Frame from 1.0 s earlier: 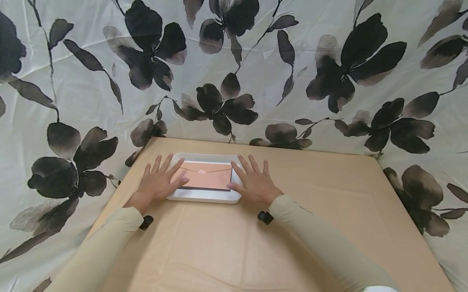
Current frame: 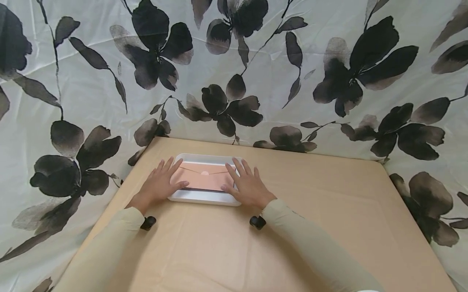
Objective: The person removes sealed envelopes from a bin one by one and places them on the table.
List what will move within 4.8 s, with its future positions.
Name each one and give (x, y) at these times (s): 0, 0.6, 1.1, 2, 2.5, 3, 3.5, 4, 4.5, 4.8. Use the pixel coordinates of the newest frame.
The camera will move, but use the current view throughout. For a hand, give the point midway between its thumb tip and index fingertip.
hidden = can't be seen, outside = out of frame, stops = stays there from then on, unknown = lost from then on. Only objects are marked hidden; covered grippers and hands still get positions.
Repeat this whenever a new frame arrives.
left hand: (182, 171) (172, 167) (169, 172) stops
right hand: (222, 175) (226, 171) (225, 175) (230, 168) (229, 170) (228, 171) (227, 170) (225, 173) (227, 171) (231, 170)

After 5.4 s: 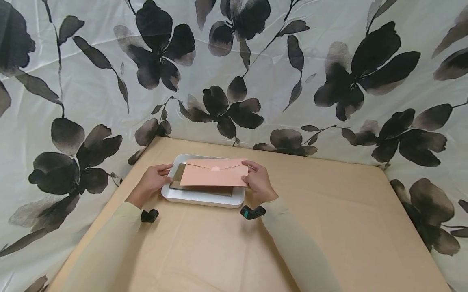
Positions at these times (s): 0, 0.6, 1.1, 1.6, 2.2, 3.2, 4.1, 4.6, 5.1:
pink envelope: (215, 173) (224, 171) (232, 172) (241, 171) (253, 170) (274, 169) (291, 171) (302, 170) (310, 171)
right hand: (241, 169) (251, 169) (258, 169) (268, 168) (280, 168) (302, 168) (320, 171) (331, 171) (340, 171)

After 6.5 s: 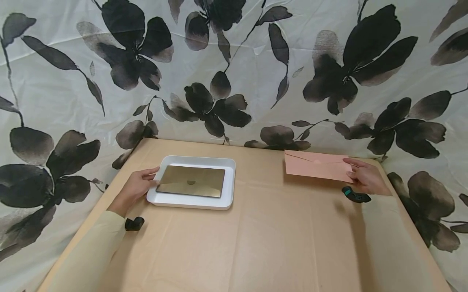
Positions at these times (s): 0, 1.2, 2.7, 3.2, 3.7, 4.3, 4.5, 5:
pink envelope: (318, 166) (331, 170) (340, 175) stops
right hand: (348, 166) (364, 169) (374, 175) (376, 176) (374, 176) stops

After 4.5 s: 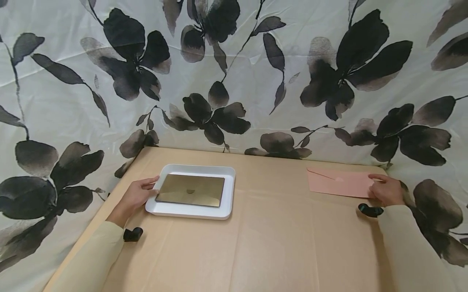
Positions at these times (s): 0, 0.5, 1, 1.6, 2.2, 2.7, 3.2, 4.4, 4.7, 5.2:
right hand: (376, 183) (375, 183) (374, 183) (373, 184) (373, 185) (373, 186) (371, 186) (351, 181) (347, 180) (342, 179)

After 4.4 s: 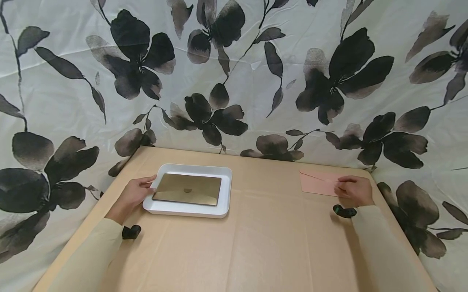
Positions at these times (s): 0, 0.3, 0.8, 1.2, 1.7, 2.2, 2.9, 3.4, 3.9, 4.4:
right hand: (340, 182) (337, 181) (332, 180) (329, 180) (323, 179) (317, 177) (308, 176) (303, 175) (295, 176) (288, 177)

